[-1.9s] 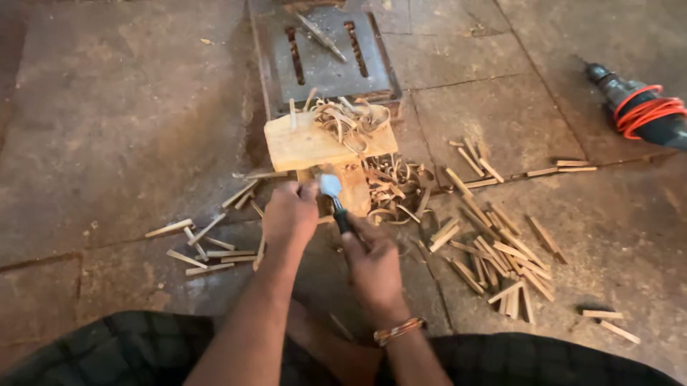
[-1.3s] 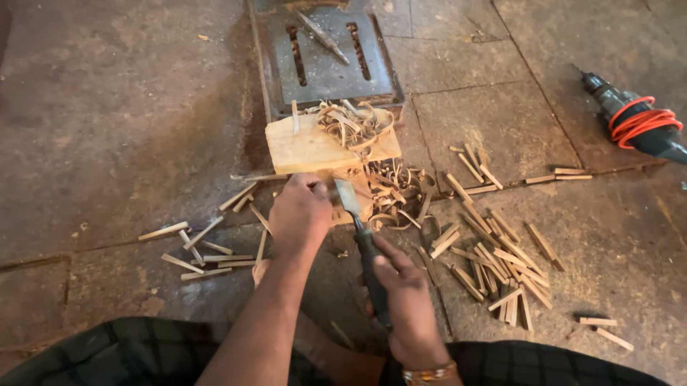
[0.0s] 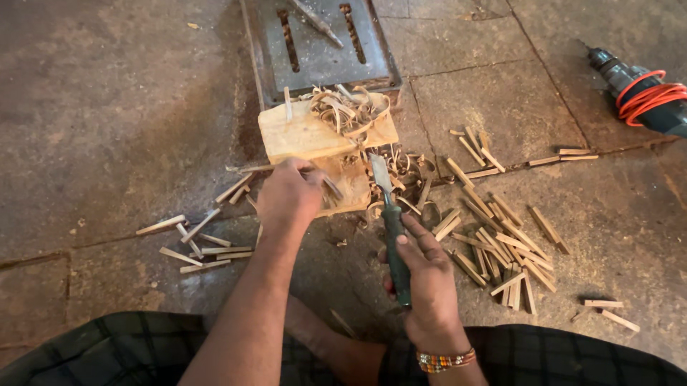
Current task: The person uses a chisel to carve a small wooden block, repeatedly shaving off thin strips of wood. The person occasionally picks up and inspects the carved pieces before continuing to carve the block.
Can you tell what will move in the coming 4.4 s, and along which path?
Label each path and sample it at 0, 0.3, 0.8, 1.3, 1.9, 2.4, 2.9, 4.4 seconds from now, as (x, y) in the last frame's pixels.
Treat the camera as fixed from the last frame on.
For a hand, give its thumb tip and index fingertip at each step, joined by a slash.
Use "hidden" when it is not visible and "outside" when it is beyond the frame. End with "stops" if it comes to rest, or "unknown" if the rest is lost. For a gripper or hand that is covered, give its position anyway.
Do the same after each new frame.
chisel with dark green handle: (392, 214) (390, 226) (368, 249) (360, 236) (370, 206) (372, 231) (368, 247) (367, 216)
small wooden stick: (327, 186) (327, 176) (331, 184) (326, 169) (324, 171) (322, 169) (322, 174) (379, 170)
left hand: (323, 173)/(309, 169) (333, 177)/(317, 165) (331, 169)/(320, 165) (347, 194)/(322, 197) (333, 177)/(317, 179) (331, 182)/(321, 182) (325, 175)/(314, 175) (330, 181)/(315, 183)
right hand: (401, 238)/(399, 217) (396, 250)/(398, 227) (375, 282)/(377, 257) (365, 257)/(371, 232) (387, 226)/(378, 208) (377, 254)/(380, 232) (375, 277)/(377, 249) (379, 233)/(374, 214)

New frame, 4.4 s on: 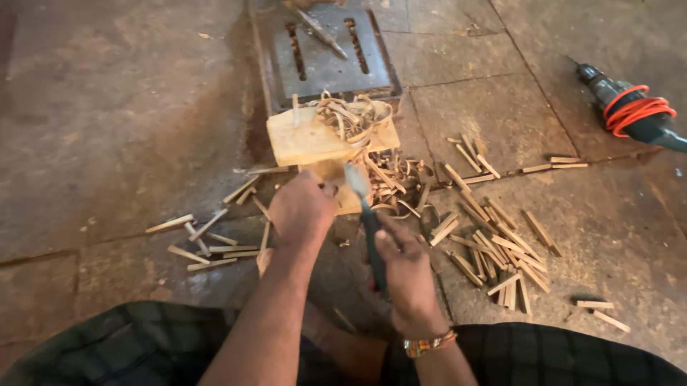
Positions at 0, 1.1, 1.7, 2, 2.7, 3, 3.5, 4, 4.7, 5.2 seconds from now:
chisel with dark green handle: (368, 218) (320, 236) (384, 229) (382, 227) (371, 232) (366, 239) (358, 251) (340, 207) (371, 230) (360, 249)
small wooden stick: (380, 174) (389, 170) (327, 197) (324, 190) (316, 171) (324, 180) (327, 178) (322, 169) (322, 173) (324, 176)
left hand: (332, 184)/(318, 187) (372, 183)/(381, 180) (325, 202)/(323, 188) (329, 205)/(323, 182) (324, 182)/(317, 185) (324, 174)/(315, 180) (336, 198)/(315, 206) (331, 184)/(310, 195) (332, 182)/(323, 187) (333, 181)/(319, 187)
right hand: (380, 234)/(375, 216) (318, 272)/(328, 240) (377, 252)/(390, 233) (378, 255)/(387, 237) (368, 258)/(376, 237) (368, 269)/(373, 242) (362, 278)/(366, 253) (343, 234)/(349, 217) (376, 258)/(376, 237) (367, 277)/(370, 253)

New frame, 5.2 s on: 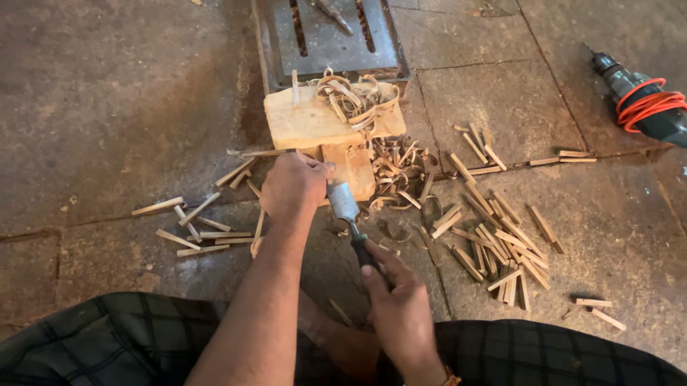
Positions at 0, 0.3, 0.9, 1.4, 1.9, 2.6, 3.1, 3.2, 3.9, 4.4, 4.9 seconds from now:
chisel with dark green handle: (359, 240) (356, 241) (337, 195) (379, 218) (366, 237) (349, 223) (349, 201) (365, 204) (354, 229) (362, 234) (362, 234)
small wooden stick: (323, 162) (326, 166) (320, 155) (325, 161) (326, 161) (327, 159) (324, 165) (326, 166) (327, 170) (247, 156) hidden
left hand: (332, 168)/(318, 173) (337, 191)/(316, 194) (330, 173)/(315, 181) (338, 173)/(323, 173) (330, 166)/(318, 172) (337, 185)/(313, 185) (322, 164)/(307, 176) (326, 165)/(309, 177) (327, 180)/(327, 139) (237, 169)/(230, 163) (242, 197)/(233, 177)
right hand: (364, 269)/(368, 244) (362, 268)/(367, 244) (340, 213)/(343, 194) (384, 242)/(385, 223) (372, 266)/(378, 241) (355, 252)/(359, 230) (358, 219)/(354, 201) (373, 230)/(370, 212) (346, 258)/(353, 242) (388, 195)/(387, 185) (493, 204)/(502, 204)

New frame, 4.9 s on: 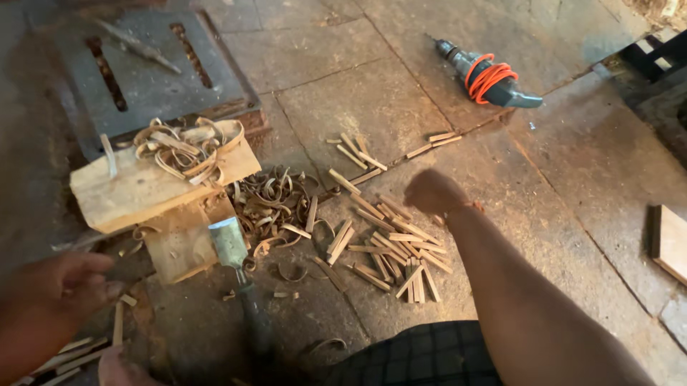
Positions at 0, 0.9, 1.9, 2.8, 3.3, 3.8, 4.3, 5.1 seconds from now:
chisel with dark green handle: (246, 291) (246, 291) (246, 291) (246, 291) (265, 280) (276, 266) (262, 292) (235, 252)
small wooden stick: hidden (374, 181) (270, 239) (276, 245) (204, 229) (208, 218) (212, 213) (203, 209)
left hand: (120, 282)/(105, 261) (203, 292)/(194, 269) (260, 270)/(257, 259) (272, 268)/(278, 242) (216, 243)/(205, 232) (216, 251)/(221, 221) (209, 246)/(221, 216) (210, 207)/(195, 223)
right hand: (399, 197)/(407, 195) (376, 181)/(371, 174) (275, 252)/(268, 234) (290, 219)/(282, 222) (268, 312)/(285, 271) (285, 312)/(297, 267) (282, 323)/(284, 287) (248, 271)/(250, 243)

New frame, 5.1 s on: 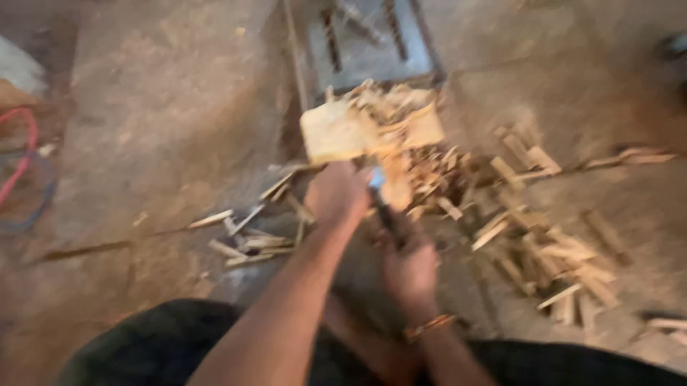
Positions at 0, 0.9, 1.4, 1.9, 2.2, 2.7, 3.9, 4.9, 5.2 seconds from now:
chisel with dark green handle: (383, 209) (410, 244) (396, 253) (388, 213) (381, 209) (392, 210) (404, 245) (395, 240) (380, 206)
left hand: (367, 166)/(349, 177) (373, 181)/(358, 187) (377, 198)/(350, 206) (375, 202)/(347, 203) (368, 196)/(352, 197) (372, 201)/(358, 207) (365, 195)/(362, 193) (375, 200)/(359, 200) (372, 193)/(353, 197)
right hand: (385, 230)/(391, 207) (417, 277)/(424, 247) (401, 287)/(407, 262) (394, 252)/(400, 231) (385, 236)/(391, 213) (401, 244)/(407, 219) (417, 278)/(423, 247) (404, 274)/(409, 251) (387, 235)/(390, 214)

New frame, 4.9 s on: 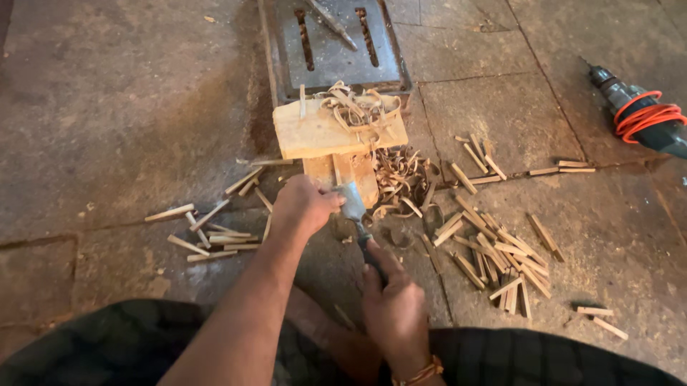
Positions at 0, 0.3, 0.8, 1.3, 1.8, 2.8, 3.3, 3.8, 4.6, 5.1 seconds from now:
chisel with dark green handle: (363, 236) (349, 204) (379, 203) (377, 230) (364, 245) (368, 203) (376, 227) (363, 246) (343, 205) (393, 217)
left hand: (343, 198)/(327, 198) (340, 191)/(321, 195) (343, 174)/(327, 175) (336, 181)/(327, 182) (337, 180)/(327, 182) (338, 183)/(326, 185) (339, 184)/(320, 183) (336, 177)/(325, 181) (337, 182)/(321, 188) (357, 178)/(323, 176)
right hand: (370, 269)/(375, 248) (355, 233)/(358, 212) (391, 229)/(389, 212) (386, 257)/(386, 238) (373, 276)/(376, 251) (378, 227)/(374, 207) (384, 254)/(384, 233) (374, 269)/(373, 247) (347, 218)/(349, 197) (404, 238)/(399, 220)

